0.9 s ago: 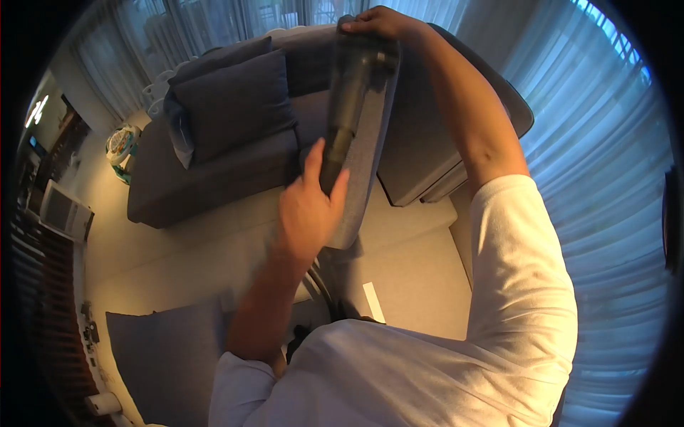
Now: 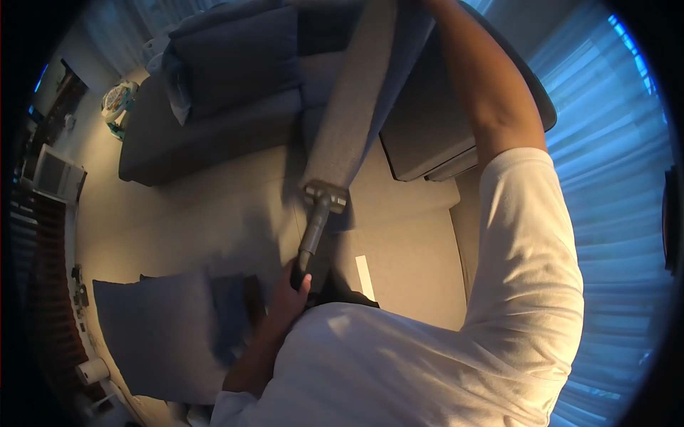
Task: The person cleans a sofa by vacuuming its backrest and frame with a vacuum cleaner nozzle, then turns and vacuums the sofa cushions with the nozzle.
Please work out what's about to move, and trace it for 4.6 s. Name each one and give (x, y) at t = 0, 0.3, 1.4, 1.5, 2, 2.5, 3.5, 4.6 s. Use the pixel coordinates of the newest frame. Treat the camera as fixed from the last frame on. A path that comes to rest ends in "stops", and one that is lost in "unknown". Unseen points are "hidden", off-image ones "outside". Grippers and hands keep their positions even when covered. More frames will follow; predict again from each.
vacuum cleaner nozzle with hose: (315, 226) (319, 196) (344, 35) (348, 17) (291, 207) (249, 236) (261, 256) hidden
gray sofa seat cushion: (358, 96) (357, 91) (352, 74) (351, 72) (364, 66) (363, 71) (341, 103) hidden

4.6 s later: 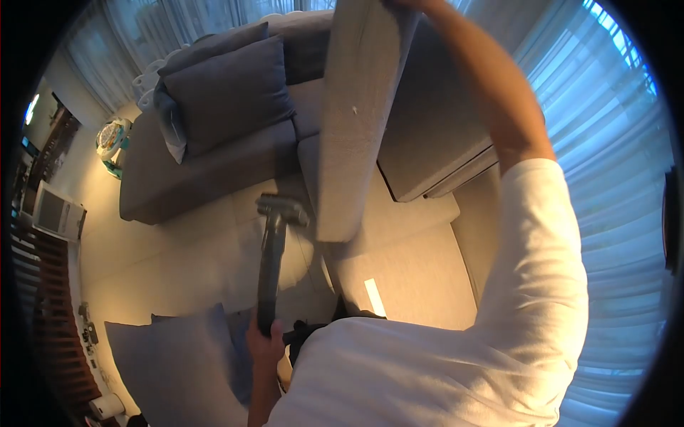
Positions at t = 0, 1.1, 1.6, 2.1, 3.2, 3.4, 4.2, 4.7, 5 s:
vacuum cleaner nozzle with hose: hidden (326, 206) (332, 185) (330, 205) (346, 183) (348, 139) (342, 202) (341, 225) (328, 266)
gray sofa seat cushion: hidden (341, 128) (353, 125) (357, 125) (371, 108) (372, 107) (368, 115) (366, 120) (390, 116)

